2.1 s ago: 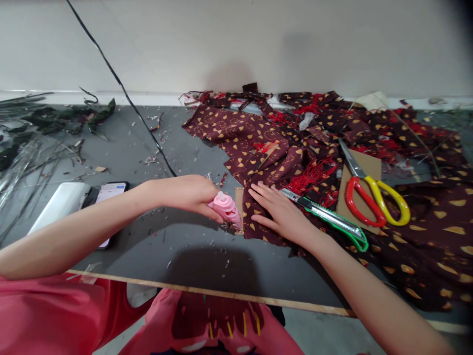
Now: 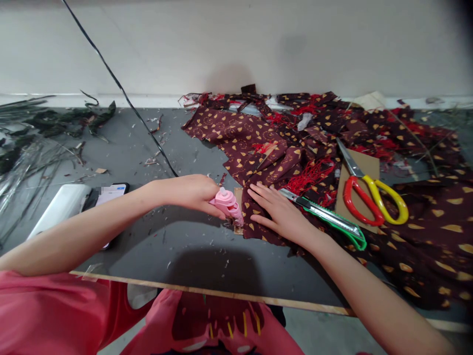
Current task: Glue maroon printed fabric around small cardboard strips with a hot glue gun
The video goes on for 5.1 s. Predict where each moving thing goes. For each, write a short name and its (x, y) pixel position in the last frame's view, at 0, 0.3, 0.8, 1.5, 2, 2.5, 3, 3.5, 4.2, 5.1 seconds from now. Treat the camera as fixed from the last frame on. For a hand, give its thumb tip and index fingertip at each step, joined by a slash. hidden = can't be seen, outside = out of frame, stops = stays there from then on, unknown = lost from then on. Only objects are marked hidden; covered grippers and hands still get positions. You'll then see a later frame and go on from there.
pink hot glue gun: (227, 204) (226, 201) (225, 199) (226, 199) (225, 197) (223, 203) (222, 201) (223, 193) (222, 182) (223, 174)
left hand: (225, 217)/(216, 211) (225, 216)/(215, 210) (225, 213)/(209, 207) (225, 214)/(212, 207) (226, 212)/(210, 206) (221, 215)/(211, 210) (222, 214)/(218, 207) (224, 206)/(207, 203) (225, 194)/(203, 193) (227, 186)/(205, 183)

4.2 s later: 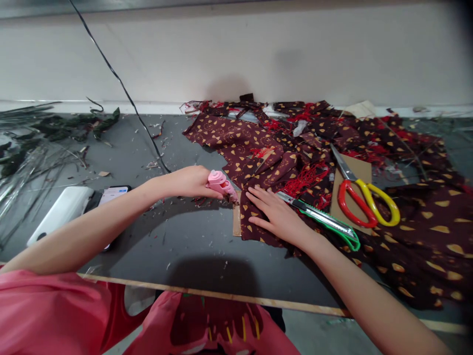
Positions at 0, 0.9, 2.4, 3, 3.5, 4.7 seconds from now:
pink hot glue gun: (221, 184) (222, 177) (219, 188) (219, 199) (219, 210) (219, 205)
left hand: (224, 196)/(202, 195) (226, 189)/(204, 186) (221, 198)/(205, 196) (220, 210)/(207, 205) (219, 221)/(216, 215) (219, 217)/(215, 212)

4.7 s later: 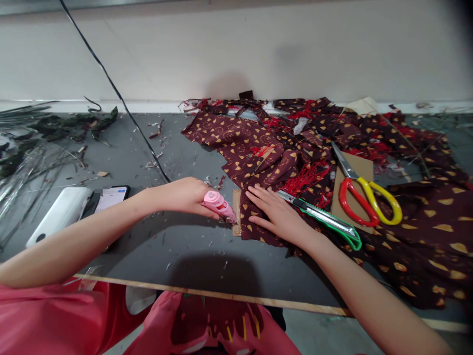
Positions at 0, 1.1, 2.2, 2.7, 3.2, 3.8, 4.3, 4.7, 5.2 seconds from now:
pink hot glue gun: (218, 205) (220, 178) (216, 179) (217, 189) (216, 204) (218, 211) (217, 198) (216, 180) (214, 175)
left hand: (218, 217)/(214, 212) (221, 189)/(206, 185) (219, 190)/(207, 187) (219, 201)/(207, 197) (218, 216)/(211, 210) (219, 224)/(213, 217) (220, 210)/(205, 205) (218, 192)/(202, 190) (217, 187)/(201, 185)

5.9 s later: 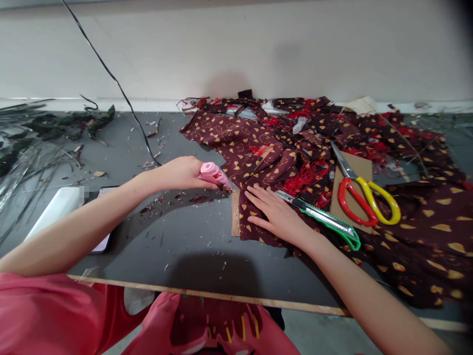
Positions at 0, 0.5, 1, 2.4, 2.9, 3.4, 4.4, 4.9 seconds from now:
pink hot glue gun: (213, 175) (212, 177) (212, 175) (213, 184) (212, 183) (213, 186) stops
left hand: (216, 187)/(197, 184) (216, 188)/(200, 186) (216, 187)/(201, 186) (217, 195)/(201, 194) (215, 194)/(201, 193) (216, 198)/(202, 195) (217, 201)/(209, 197) (216, 202)/(206, 199)

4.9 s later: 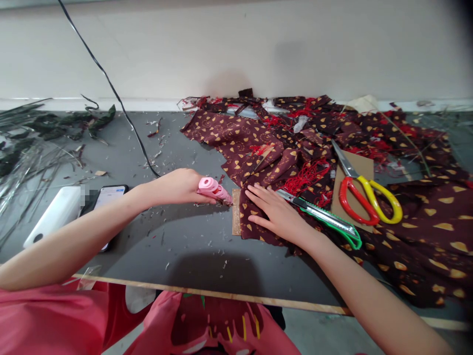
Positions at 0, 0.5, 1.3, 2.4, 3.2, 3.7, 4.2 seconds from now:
pink hot glue gun: (212, 188) (213, 190) (213, 189) (214, 202) (215, 211) (216, 212) (215, 202)
left hand: (217, 201)/(207, 198) (216, 202)/(202, 201) (217, 202)/(205, 200) (218, 214)/(199, 209) (215, 226)/(206, 218) (217, 226)/(211, 219) (216, 215)/(205, 209)

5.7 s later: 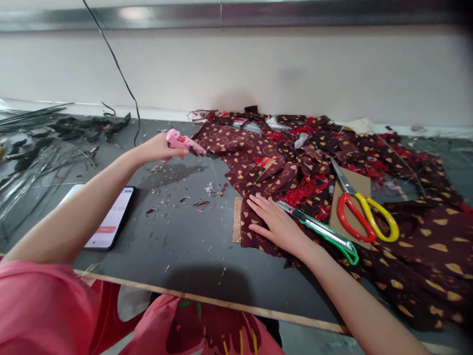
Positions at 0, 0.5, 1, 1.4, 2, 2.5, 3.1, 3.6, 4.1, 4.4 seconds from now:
left hand: (188, 151)/(192, 155) (177, 152)/(178, 141) (204, 229)/(212, 222) (216, 203)/(224, 202) (233, 177)/(232, 189) (236, 175)/(235, 188) (224, 175)/(228, 186) (220, 181)/(230, 189) (222, 183)/(235, 191) (226, 188)/(238, 195)

